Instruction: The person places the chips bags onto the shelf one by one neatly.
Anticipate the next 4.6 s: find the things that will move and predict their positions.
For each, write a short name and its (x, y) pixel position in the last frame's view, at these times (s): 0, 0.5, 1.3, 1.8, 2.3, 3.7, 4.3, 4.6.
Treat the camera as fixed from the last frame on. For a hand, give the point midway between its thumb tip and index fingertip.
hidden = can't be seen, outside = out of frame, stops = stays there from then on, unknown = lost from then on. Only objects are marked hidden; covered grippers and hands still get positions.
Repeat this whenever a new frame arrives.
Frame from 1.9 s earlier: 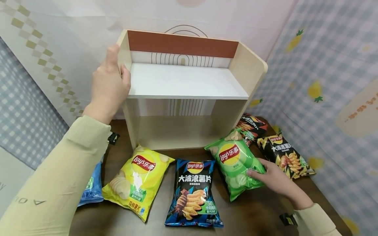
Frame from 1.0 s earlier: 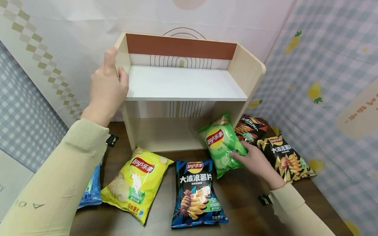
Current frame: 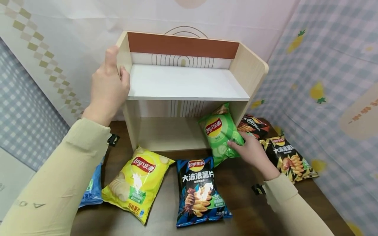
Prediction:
green Lay's chips bag: (221, 135) (221, 140) (222, 125) (218, 125) (216, 132) (215, 126) stops
right hand: (232, 137) (231, 141) (234, 125) (229, 130) (230, 135) (220, 138) (221, 134) (222, 135)

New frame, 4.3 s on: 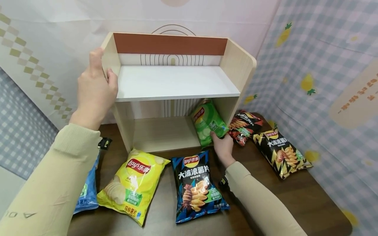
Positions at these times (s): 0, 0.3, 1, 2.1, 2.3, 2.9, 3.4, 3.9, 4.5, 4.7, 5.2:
black and blue wavy chips bag: (196, 186) (196, 186) (196, 186) (196, 186) (196, 186) (196, 187) (196, 186) (196, 185) (197, 175) (196, 166) (194, 155)
right hand: (216, 132) (217, 133) (216, 133) (214, 151) (211, 159) (205, 166) (205, 168) (204, 166) (205, 156) (205, 149) (204, 140)

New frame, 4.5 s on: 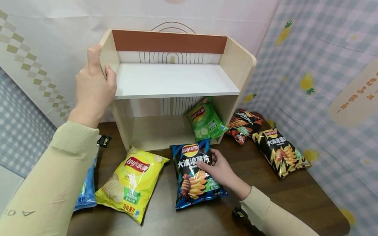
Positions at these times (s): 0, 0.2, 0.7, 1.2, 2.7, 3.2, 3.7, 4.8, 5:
black and blue wavy chips bag: (197, 174) (195, 166) (193, 154) (190, 141) (185, 135) (188, 135) (187, 136) (182, 125) (181, 125)
right hand: (204, 155) (204, 148) (204, 138) (201, 127) (198, 122) (210, 134) (205, 136) (195, 127) (195, 128)

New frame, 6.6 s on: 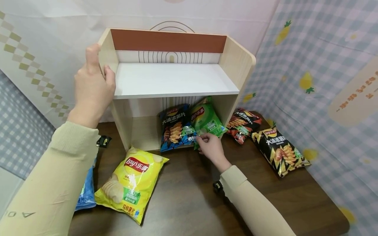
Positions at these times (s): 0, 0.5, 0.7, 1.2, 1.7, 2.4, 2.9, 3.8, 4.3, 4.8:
black and red wavy chips bag: (243, 125) (243, 125) (243, 125) (243, 125) (243, 125) (244, 125) (244, 124) (257, 131) (255, 139) (251, 146)
left hand: (104, 56) (104, 57) (104, 65) (104, 75) (104, 74) (106, 61) stops
right hand: (198, 138) (228, 129) (241, 120) (245, 109) (252, 122) (239, 129) (238, 131) (261, 140) (265, 148) (263, 156)

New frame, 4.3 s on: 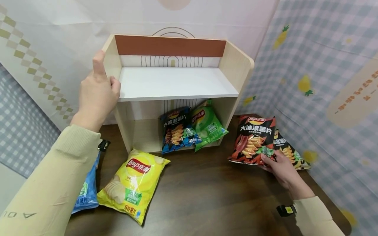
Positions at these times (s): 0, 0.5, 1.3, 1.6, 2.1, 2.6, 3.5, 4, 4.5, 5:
black and red wavy chips bag: (254, 140) (250, 148) (240, 157) (217, 152) (187, 134) (166, 125) (149, 134) stops
right hand: (265, 150) (264, 158) (252, 167) (231, 160) (198, 142) (175, 129) (164, 136) (169, 139) (202, 136) (244, 139)

